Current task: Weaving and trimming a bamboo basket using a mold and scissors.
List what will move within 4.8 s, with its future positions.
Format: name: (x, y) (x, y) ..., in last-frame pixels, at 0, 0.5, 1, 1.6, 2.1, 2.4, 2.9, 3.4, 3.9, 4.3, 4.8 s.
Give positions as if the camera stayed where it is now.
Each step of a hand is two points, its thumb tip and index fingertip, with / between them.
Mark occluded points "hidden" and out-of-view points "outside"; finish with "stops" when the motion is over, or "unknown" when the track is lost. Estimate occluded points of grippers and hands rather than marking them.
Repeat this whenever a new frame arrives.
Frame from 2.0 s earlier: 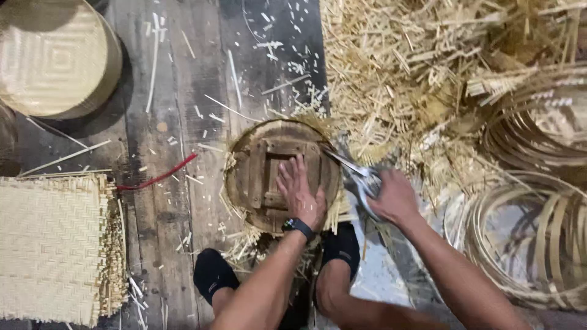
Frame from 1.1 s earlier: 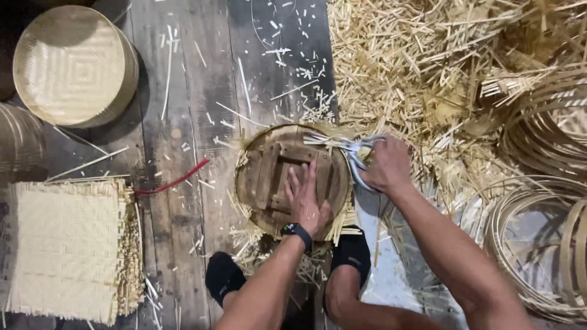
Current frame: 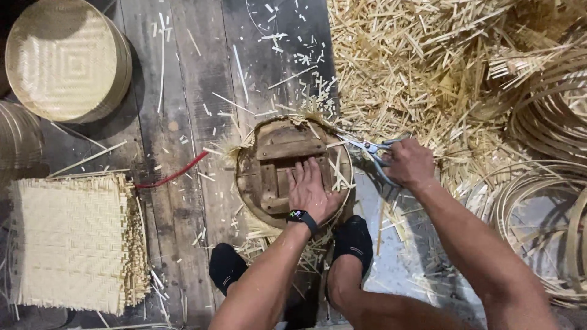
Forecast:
metal scissors: (371, 149) (361, 147) (348, 139) (355, 146) (364, 154) (359, 152) (355, 155) (363, 159) (356, 150) (365, 149) (356, 143)
round wooden mold: (293, 171) (295, 178) (296, 177) (290, 181) (292, 181) (295, 183) (287, 177) (292, 185) (293, 180) (295, 181) (298, 185)
round woven bamboo basket: (293, 174) (295, 180) (296, 179) (290, 183) (292, 183) (295, 184) (287, 179) (292, 187) (293, 182) (295, 183) (298, 187)
left hand: (339, 193)/(309, 158) (330, 212)/(317, 172) (316, 224)/(317, 182) (327, 177)/(287, 147) (324, 201)/(309, 154) (322, 207)/(315, 160) (320, 170)/(275, 162) (332, 178)/(288, 161) (336, 193)/(300, 163) (333, 203)/(305, 166) (325, 220)/(313, 176)
right hand: (372, 168)/(392, 153) (360, 156)/(382, 146) (369, 155)/(374, 135) (386, 160)/(381, 151) (383, 158)/(386, 151) (370, 158)/(373, 145) (374, 172)/(381, 165) (372, 176)/(381, 165) (376, 173)/(386, 154) (377, 168)/(393, 157) (365, 162)/(379, 138)

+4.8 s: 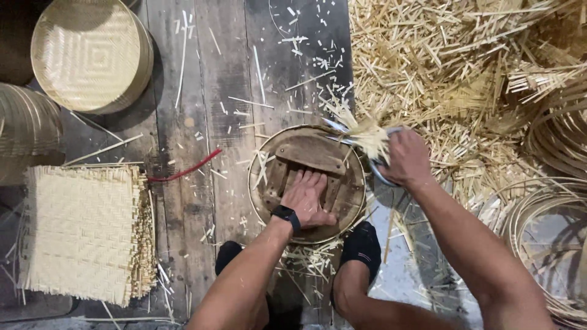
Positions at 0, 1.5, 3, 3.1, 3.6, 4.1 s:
metal scissors: (369, 143) (442, 138) stops
round wooden mold: (307, 183) (310, 190) (309, 173) (310, 173) (312, 171) (394, 204)
round woven bamboo basket: (307, 185) (311, 188) (309, 174) (310, 174) (285, 169) (257, 132)
left hand: (333, 219)/(323, 174) (307, 136)/(303, 132) (278, 212)/(276, 211) (278, 211)/(273, 211) (291, 190)/(273, 182) (189, 122)/(202, 150)
right hand: (377, 163)/(393, 139) (427, 166)/(461, 152) (363, 198)/(366, 196) (363, 196)/(366, 195) (312, 175)/(319, 147) (418, 180)/(393, 164)

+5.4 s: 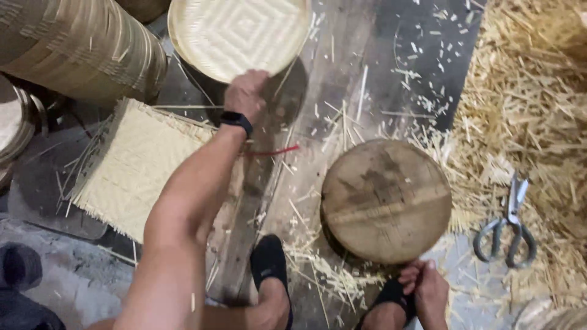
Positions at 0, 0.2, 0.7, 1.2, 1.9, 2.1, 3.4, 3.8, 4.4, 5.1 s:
round woven bamboo basket: (240, 27) (200, 14) (209, 43) stops
square woven bamboo mat: hidden hidden hidden hidden (153, 168) (227, 150) (376, 196) (375, 192) (383, 191) (377, 183)
square woven bamboo mat: (142, 170) (142, 170) (142, 170) (142, 170) (150, 166) (223, 153) (138, 170) (198, 186) stops
left hand: (258, 89)/(267, 75) (226, 70)/(235, 54) (230, 85)/(209, 47) (207, 187)/(174, 166) (179, 155)/(179, 156) (257, 179)/(250, 165) (207, 195)/(197, 186) (324, 186)/(307, 177) (337, 199)/(328, 187) (321, 174)/(312, 170)
right hand: (431, 260)/(408, 264) (433, 266)/(413, 269) (431, 264)/(425, 256) (363, 261)/(351, 269) (381, 256)/(366, 257) (393, 244)/(380, 247) (467, 265)/(490, 262) (437, 219)/(443, 220) (370, 221)/(377, 196) (381, 221)/(393, 195)

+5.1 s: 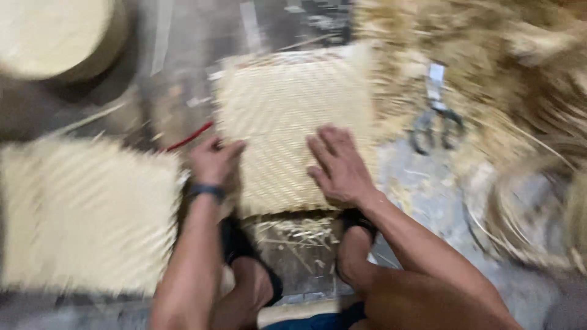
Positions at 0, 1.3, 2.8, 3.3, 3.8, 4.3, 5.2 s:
square woven bamboo mat: (295, 130) (303, 134) (303, 134) (303, 134) (304, 130) (304, 138) (300, 142)
bamboo rim hoop: hidden (443, 99) (304, 133) (306, 132) (309, 133) (305, 140) (300, 142)
left hand: (241, 144)/(232, 144) (308, 109)/(319, 92) (241, 146)/(235, 142) (239, 143)/(235, 139) (292, 74)/(291, 62) (289, 63)/(289, 71) (249, 86)/(253, 105)
right hand: (312, 166)/(311, 136) (586, 120)/outside (367, 122)/(370, 116) (370, 122)/(371, 119) (276, 204)/(273, 174) (309, 67)/(311, 70) (353, 81)/(351, 98)

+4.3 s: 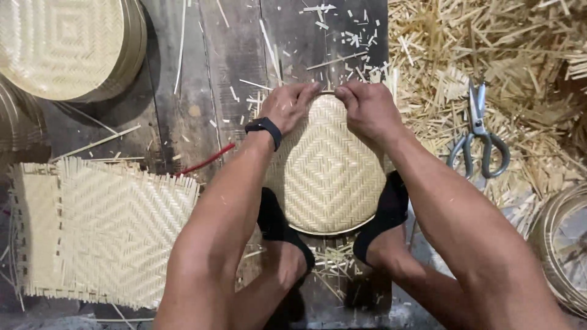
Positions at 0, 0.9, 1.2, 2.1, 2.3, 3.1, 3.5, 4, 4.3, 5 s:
metal scissors: (478, 132) (478, 132) (478, 132) (478, 132) (478, 132) (422, 161) (412, 141) (403, 132) (413, 142) (412, 137)
round wooden mold: hidden hidden hidden (345, 158) (335, 157) (337, 161) (338, 164) (337, 162) (334, 169) (333, 164)
square woven bamboo mat: (328, 163) (323, 161) (325, 137) (344, 153) (334, 155) (339, 161) (340, 165) (337, 166) (334, 171) (333, 165)
bamboo rim hoop: (328, 163) (323, 162) (325, 138) (345, 158) (335, 157) (337, 162) (338, 164) (336, 163) (334, 169) (333, 164)
left hand: (317, 85)/(315, 90) (273, 104)/(276, 122) (233, 124)/(240, 137) (254, 134)/(274, 133) (277, 146)/(260, 139) (377, 167)/(351, 130) (375, 183)/(357, 134) (358, 199)/(370, 148) (380, 160)/(332, 140) (370, 187)/(342, 146)
right hand: (338, 91)/(340, 93) (384, 103)/(380, 119) (534, 103)/(524, 104) (454, 137)/(415, 144) (441, 149)/(453, 138) (417, 174)/(435, 157) (410, 151)/(434, 146) (416, 153)/(433, 140) (416, 157)/(441, 144) (423, 148)/(435, 147)

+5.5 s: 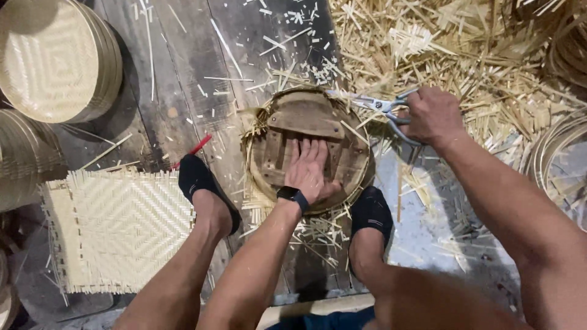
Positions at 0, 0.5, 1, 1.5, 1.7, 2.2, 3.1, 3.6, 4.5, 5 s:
metal scissors: (383, 107) (368, 111) (362, 109) (356, 109) (385, 111) (370, 112) (371, 109) (355, 105) (431, 77) (442, 89)
round wooden mold: (309, 149) (310, 159) (308, 158) (304, 154) (305, 155) (302, 154) (307, 155) (307, 158) (313, 169) (313, 169)
square woven bamboo mat: (308, 151) (309, 159) (306, 158) (303, 154) (304, 155) (302, 154) (307, 155) (307, 158) (309, 166) (316, 172)
bamboo rim hoop: (309, 150) (310, 159) (308, 158) (304, 154) (305, 155) (302, 154) (307, 155) (307, 158) (309, 166) (315, 172)
left hand: (337, 187)/(320, 143) (322, 201)/(327, 156) (351, 155)/(302, 127) (338, 181)/(321, 131) (331, 189)/(330, 140) (351, 156)/(304, 137) (338, 197)/(324, 150) (320, 210)/(327, 161) (311, 149)/(312, 142) (328, 111)/(317, 112)
right hand: (393, 121)/(412, 106) (370, 123)/(398, 108) (365, 127)/(391, 105) (369, 119)/(391, 111) (391, 126)/(408, 115) (378, 121)/(404, 118) (374, 120)/(398, 106) (370, 123)/(385, 94) (430, 110)/(456, 92) (367, 150)/(368, 152)

